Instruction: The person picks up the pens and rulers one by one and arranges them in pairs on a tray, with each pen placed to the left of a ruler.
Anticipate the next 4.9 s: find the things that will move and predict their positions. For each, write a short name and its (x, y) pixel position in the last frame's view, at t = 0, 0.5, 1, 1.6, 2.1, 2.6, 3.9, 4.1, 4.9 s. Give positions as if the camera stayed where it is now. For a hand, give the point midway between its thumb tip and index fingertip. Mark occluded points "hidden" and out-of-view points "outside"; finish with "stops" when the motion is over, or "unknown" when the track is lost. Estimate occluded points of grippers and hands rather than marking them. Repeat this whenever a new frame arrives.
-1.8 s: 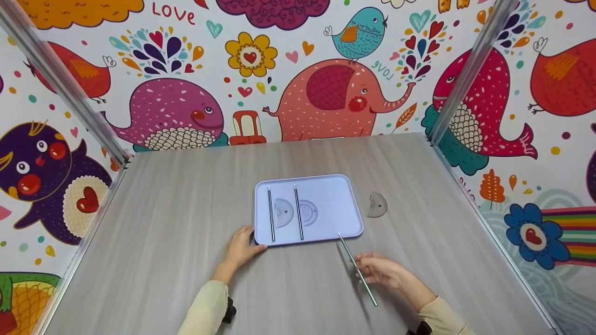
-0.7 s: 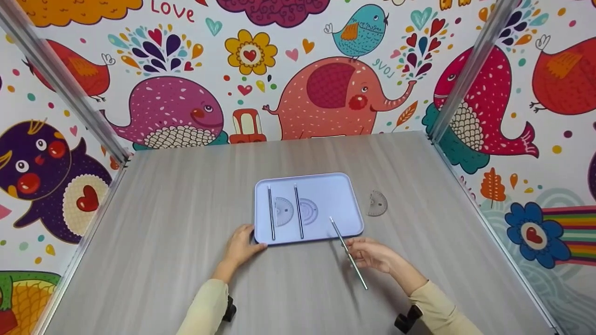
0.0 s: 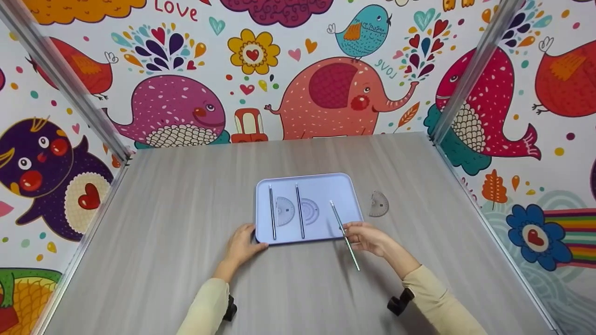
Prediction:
green pencil: (345, 235) (342, 230) (338, 222) (333, 217) (330, 213) (329, 212) stops
right hand: (344, 236) (341, 231) (337, 223) (331, 218) (328, 212) (329, 213) (324, 210) stops

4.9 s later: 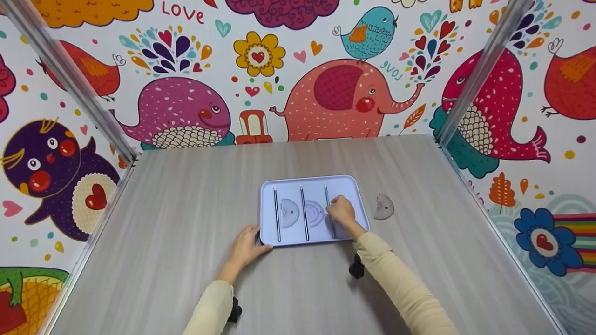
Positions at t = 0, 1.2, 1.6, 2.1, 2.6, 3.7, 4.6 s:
right hand: (330, 209) (341, 206) (349, 205) (358, 203) (365, 203) (378, 200) (383, 208)

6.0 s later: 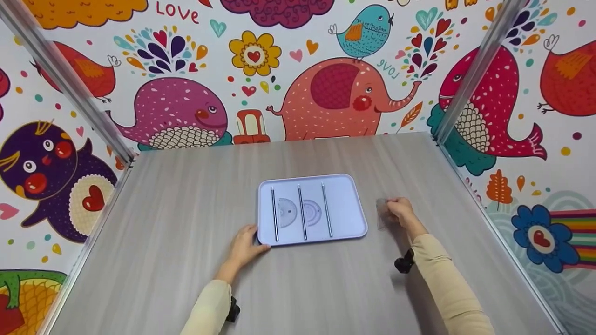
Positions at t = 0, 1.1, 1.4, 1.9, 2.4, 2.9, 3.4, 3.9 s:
translucent gray protractor: (384, 209) (365, 198) (355, 199) (345, 203) (343, 203) (342, 205) stops
right hand: (387, 211) (368, 199) (360, 200) (348, 204) (346, 204) (342, 204) (348, 206) (358, 200)

